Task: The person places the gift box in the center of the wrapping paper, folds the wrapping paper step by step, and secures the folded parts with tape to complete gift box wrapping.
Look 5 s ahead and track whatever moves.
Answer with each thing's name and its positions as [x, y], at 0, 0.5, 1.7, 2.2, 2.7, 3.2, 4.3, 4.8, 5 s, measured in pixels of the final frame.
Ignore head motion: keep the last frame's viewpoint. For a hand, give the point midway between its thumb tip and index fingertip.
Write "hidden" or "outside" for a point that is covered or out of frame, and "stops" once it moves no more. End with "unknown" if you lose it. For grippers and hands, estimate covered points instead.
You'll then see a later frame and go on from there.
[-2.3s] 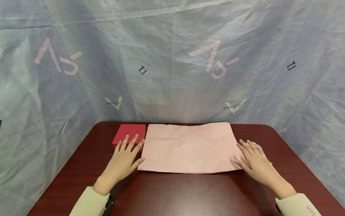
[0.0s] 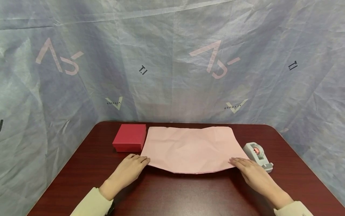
pink wrapping paper: [191, 149] [192, 154] [194, 164] stops
left hand: [146, 163] [143, 169] [147, 176] [148, 173] [147, 175] [146, 162] [126, 142] [119, 142] [119, 143]
right hand: [235, 165] [238, 172] [236, 178] [232, 171] [232, 171] [220, 157] [169, 141] [151, 140] [147, 142]

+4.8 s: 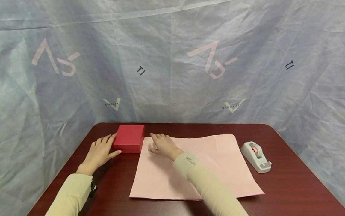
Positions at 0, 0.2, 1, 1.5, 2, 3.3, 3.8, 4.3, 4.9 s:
red gift box: [128, 139] [128, 139] [128, 139] [128, 139] [127, 140] [162, 137] [184, 143] [193, 151] [194, 154]
left hand: [118, 143] [117, 144] [116, 144] [116, 143] [114, 144] [150, 140] [172, 146] [181, 153] [181, 157]
right hand: [150, 141] [145, 143] [139, 143] [140, 141] [138, 142] [175, 142] [197, 148] [207, 155] [209, 161]

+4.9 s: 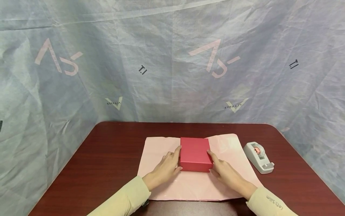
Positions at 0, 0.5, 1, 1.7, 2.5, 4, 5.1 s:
red gift box: [196, 154] [196, 153] [193, 152] [191, 153] [185, 152] stops
left hand: [182, 157] [181, 165] [179, 164] [179, 165] [179, 158] unknown
right hand: [210, 161] [207, 162] [206, 161] [206, 166] [215, 162] [243, 154] unknown

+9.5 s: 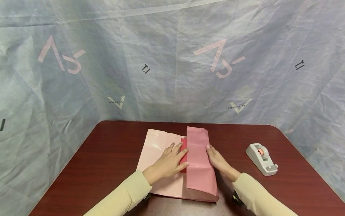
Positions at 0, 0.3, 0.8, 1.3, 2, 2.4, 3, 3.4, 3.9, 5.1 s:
right hand: [210, 145] [210, 160] [211, 167] [205, 152] [202, 150] stops

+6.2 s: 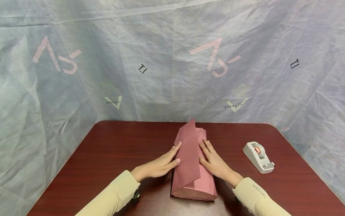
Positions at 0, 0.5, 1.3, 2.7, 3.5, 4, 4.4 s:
left hand: [180, 152] [187, 159] [180, 147] [181, 140] [179, 135] [175, 133] [180, 132]

